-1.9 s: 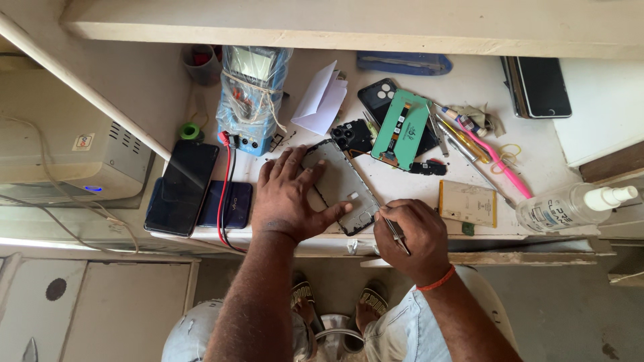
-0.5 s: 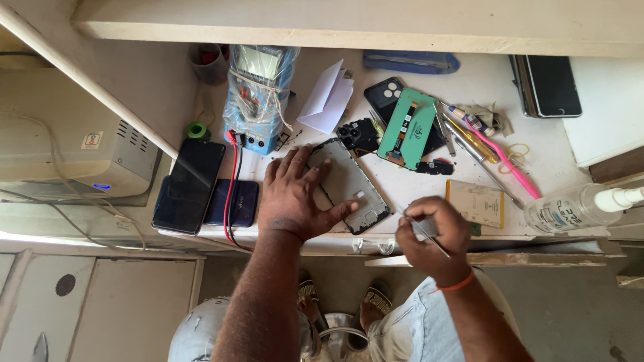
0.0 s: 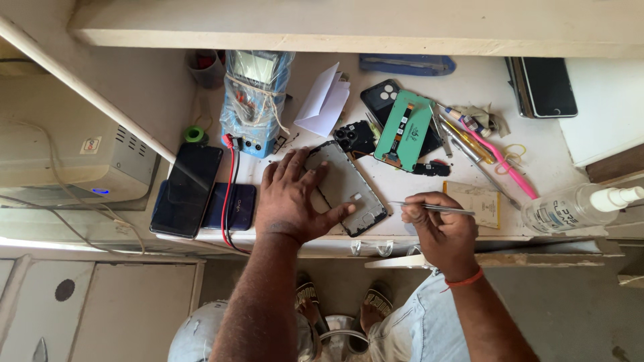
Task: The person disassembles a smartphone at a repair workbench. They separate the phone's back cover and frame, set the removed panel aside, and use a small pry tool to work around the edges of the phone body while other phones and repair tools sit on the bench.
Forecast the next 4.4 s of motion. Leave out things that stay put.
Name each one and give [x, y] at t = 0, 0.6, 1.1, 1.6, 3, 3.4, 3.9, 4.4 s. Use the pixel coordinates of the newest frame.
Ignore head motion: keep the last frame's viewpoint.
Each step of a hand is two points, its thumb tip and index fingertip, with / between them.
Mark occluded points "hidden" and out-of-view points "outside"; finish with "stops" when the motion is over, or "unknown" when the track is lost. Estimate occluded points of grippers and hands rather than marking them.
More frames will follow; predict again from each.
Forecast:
thin metal pry tool: [435, 207] [431, 214] [434, 207] [428, 209] [412, 194] [413, 194] [389, 210] [386, 244]
right hand: [410, 207]/[411, 200] [405, 208]/[409, 202] [411, 204]/[414, 195] [407, 204]/[412, 190] [390, 203]/[394, 203] [391, 202]/[395, 200] [368, 222]/[371, 218] [360, 241]/[369, 238]

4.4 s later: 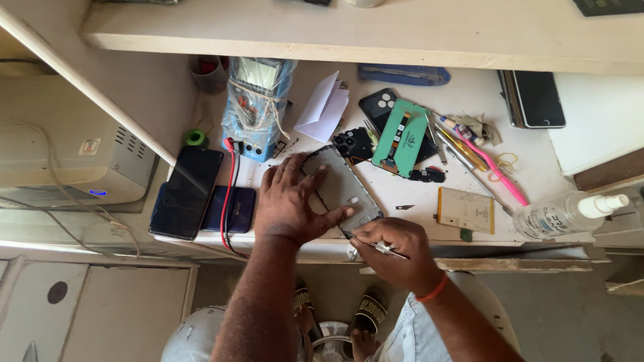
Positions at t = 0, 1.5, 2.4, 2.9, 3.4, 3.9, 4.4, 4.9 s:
thin metal pry tool: [382, 248] [360, 242] [369, 244] [361, 241] [367, 239] [360, 234] [361, 234] [367, 234]
left hand: [350, 216]/[323, 168] [323, 191]/[323, 168] stops
right hand: [357, 246]/[366, 242] [340, 233]/[347, 232] [351, 241]/[359, 237] [346, 234]/[353, 233] [347, 230]/[357, 233] [343, 226]/[351, 226] stops

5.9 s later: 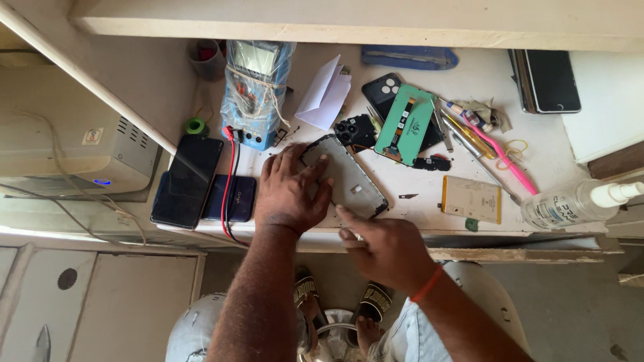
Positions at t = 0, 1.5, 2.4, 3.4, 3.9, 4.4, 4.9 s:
thin metal pry tool: [356, 235] [360, 245] [363, 241] [359, 223] [361, 233] [360, 223] [375, 238]
right hand: [348, 240]/[339, 208] [357, 256]/[345, 217] [357, 255]/[342, 211] [359, 247]/[340, 207] [361, 260]/[342, 212] [356, 246]/[341, 210] [373, 261]/[349, 223]

